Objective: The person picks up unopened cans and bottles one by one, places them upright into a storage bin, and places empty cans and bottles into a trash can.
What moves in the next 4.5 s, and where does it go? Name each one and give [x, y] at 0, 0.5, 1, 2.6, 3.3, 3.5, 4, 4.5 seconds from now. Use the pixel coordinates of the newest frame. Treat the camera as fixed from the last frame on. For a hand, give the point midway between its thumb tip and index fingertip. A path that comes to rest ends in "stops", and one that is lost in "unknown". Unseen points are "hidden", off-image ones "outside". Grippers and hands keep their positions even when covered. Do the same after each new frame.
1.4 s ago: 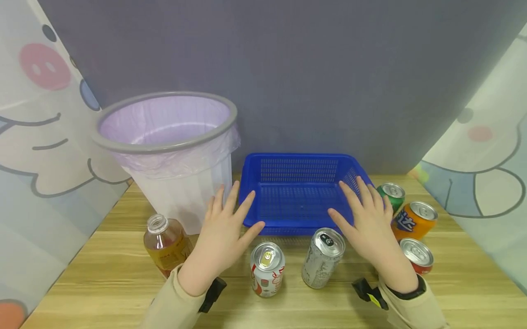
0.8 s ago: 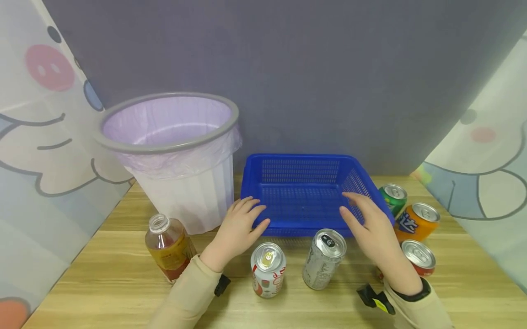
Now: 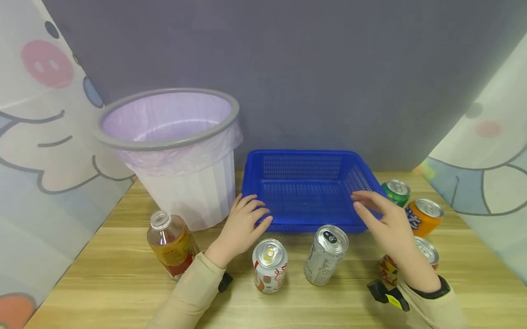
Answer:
right hand: [357, 201] [372, 197] [379, 181] [398, 191] unknown

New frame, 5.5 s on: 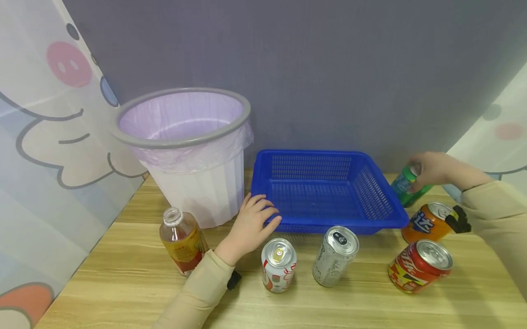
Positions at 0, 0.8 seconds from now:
green soda can: [410, 185] [408, 170]
right hand: [417, 180] [416, 162]

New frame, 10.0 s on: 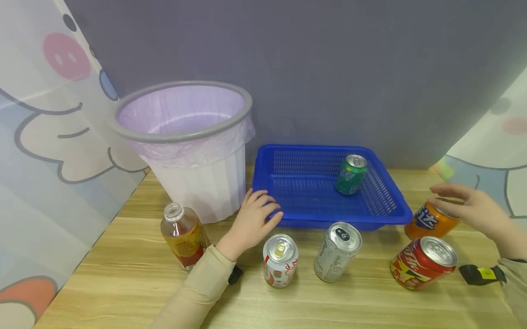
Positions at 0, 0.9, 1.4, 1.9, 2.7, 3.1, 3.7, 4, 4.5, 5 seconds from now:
orange Fanta can: [431, 220] [433, 220] [433, 220] [434, 220] [434, 221] [436, 220] [443, 214] [445, 213] [447, 205] [444, 193]
right hand: [439, 198] [446, 206] [445, 215] [445, 217] [445, 218] [447, 216] [453, 208] [454, 205] [458, 194] [452, 181]

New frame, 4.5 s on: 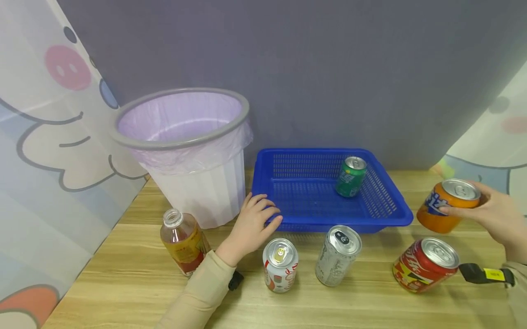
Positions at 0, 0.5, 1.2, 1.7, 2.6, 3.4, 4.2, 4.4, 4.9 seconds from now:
orange Fanta can: [447, 206] [444, 194] [418, 180] [396, 178] [369, 185] [360, 195] stops
right hand: [458, 195] [452, 181] [423, 167] [398, 167] [366, 179] [360, 191] stops

